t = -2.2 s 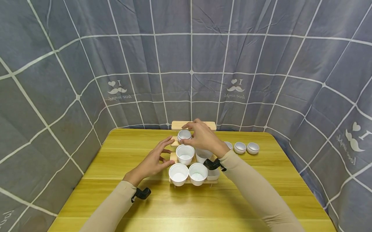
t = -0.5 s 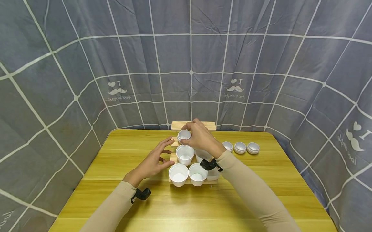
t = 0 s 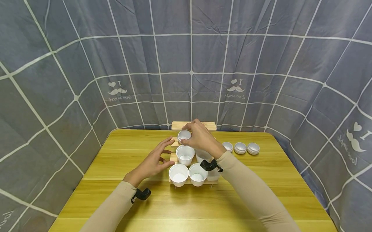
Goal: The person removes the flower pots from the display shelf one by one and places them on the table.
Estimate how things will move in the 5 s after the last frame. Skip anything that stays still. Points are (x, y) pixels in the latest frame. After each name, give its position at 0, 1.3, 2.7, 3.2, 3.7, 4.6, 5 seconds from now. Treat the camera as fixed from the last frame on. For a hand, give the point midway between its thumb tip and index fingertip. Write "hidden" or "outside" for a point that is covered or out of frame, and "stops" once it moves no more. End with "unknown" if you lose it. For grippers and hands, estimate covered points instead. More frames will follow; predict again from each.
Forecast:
small round white flower pot: (184, 136) (184, 135) (188, 133) (192, 134) (196, 133) (203, 130) (205, 130)
right hand: (179, 136) (179, 135) (183, 133) (188, 133) (192, 132) (199, 129) (202, 129)

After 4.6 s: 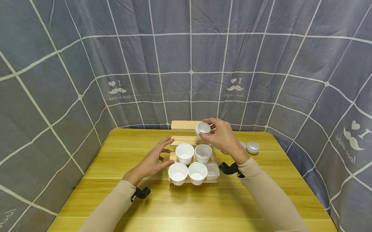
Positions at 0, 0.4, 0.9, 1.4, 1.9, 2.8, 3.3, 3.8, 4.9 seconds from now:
small round white flower pot: (203, 130) (205, 129) (207, 128) (209, 128) (210, 128) (214, 128) (216, 129) (219, 129) (226, 131)
right hand: (199, 128) (202, 128) (204, 127) (206, 127) (207, 127) (210, 127) (213, 128) (216, 128) (223, 130)

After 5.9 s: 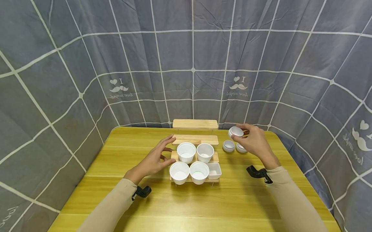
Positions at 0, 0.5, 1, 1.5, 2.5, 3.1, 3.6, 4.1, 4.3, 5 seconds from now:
small round white flower pot: (235, 133) (238, 134) (241, 135) (244, 136) (251, 139) (254, 140) (257, 141) (261, 141) (262, 142) (266, 142)
right hand: (233, 131) (235, 133) (237, 133) (240, 134) (247, 137) (251, 139) (255, 139) (259, 139) (261, 139) (264, 140)

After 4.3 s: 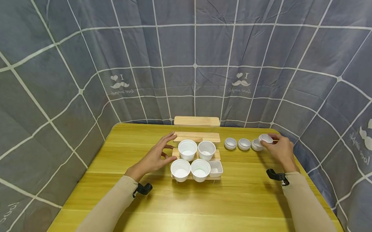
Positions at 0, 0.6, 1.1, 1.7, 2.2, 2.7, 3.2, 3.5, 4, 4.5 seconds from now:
small round white flower pot: (265, 140) (268, 140) (270, 141) (273, 143) stops
right hand: (264, 137) (267, 138) (270, 140) (272, 142) stops

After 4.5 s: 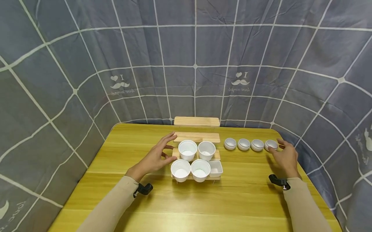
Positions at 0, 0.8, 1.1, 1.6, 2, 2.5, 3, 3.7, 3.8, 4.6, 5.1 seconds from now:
right hand: (273, 144) (258, 139) (252, 139) (242, 141) (235, 142) (225, 143) (215, 144) (207, 144) (206, 145) (203, 149) (203, 150)

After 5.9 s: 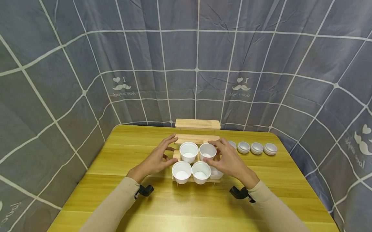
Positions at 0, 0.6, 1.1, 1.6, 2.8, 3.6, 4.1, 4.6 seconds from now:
white tapered cup-shaped flower pot: (208, 151) (208, 151) (210, 151) (210, 150) (212, 150) (218, 149) stops
right hand: (204, 152) (205, 151) (206, 152) (207, 151) (209, 150) (215, 148) stops

